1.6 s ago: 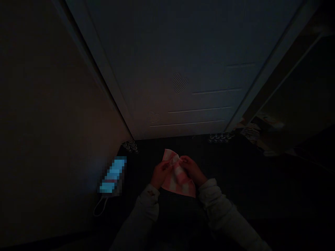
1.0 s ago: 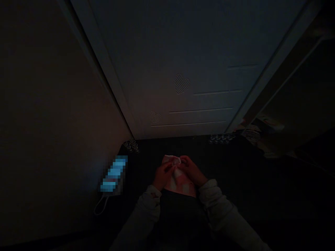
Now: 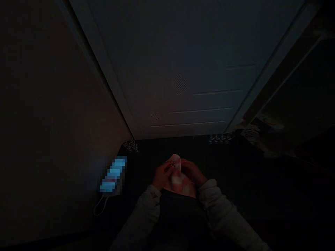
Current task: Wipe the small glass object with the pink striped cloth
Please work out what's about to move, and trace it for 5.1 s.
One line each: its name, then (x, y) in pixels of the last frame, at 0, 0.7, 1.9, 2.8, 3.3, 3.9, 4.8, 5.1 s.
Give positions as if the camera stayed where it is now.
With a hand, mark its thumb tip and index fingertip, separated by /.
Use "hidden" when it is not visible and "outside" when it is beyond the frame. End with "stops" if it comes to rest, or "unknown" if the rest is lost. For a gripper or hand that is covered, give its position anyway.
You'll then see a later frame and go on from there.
left hand: (173, 167)/(175, 163) (175, 170)/(177, 164) (172, 169)/(173, 165) (171, 170)/(172, 168) (172, 173)/(173, 170) (168, 166)/(169, 161) stops

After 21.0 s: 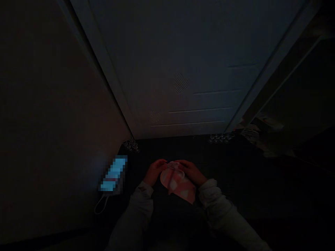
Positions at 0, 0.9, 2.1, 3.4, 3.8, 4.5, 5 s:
pink striped cloth: (177, 182) (179, 184) (179, 175) (176, 159) (177, 160) (176, 161) (173, 164)
small clear glass object: (171, 165) (171, 167) (163, 159) (160, 158) (160, 158) (163, 158) (165, 161)
left hand: (167, 166)/(167, 162) (168, 166)/(168, 162) (156, 161)/(154, 159) (153, 160)/(152, 159) (153, 160)/(152, 159) (156, 162)/(155, 159) (162, 164)/(160, 161)
right hand: (179, 165)/(173, 163) (177, 167)/(180, 167) (192, 168)/(190, 164) (195, 150)/(194, 146) (191, 150)/(188, 149) (189, 150)/(185, 148) (181, 158)/(174, 157)

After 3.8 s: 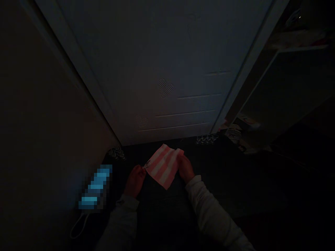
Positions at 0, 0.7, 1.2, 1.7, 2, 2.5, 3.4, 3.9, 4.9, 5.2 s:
pink striped cloth: (164, 166) (164, 167) (160, 171) (155, 169) (156, 172) (158, 174) (159, 176) stops
small clear glass object: (148, 165) (150, 165) (153, 168) (152, 169) (153, 172) stops
left hand: (140, 168)/(139, 167) (143, 170)/(142, 167) (149, 171)/(147, 169) (151, 171)/(151, 170) (151, 171)/(151, 170) (154, 172)/(155, 168) (154, 173)/(155, 170) stops
right hand: (178, 155)/(176, 154) (176, 155)/(172, 153) (168, 164)/(161, 163) (159, 173)/(155, 168) (157, 178)/(154, 171) (157, 176)/(159, 170) (160, 173)/(159, 172) stops

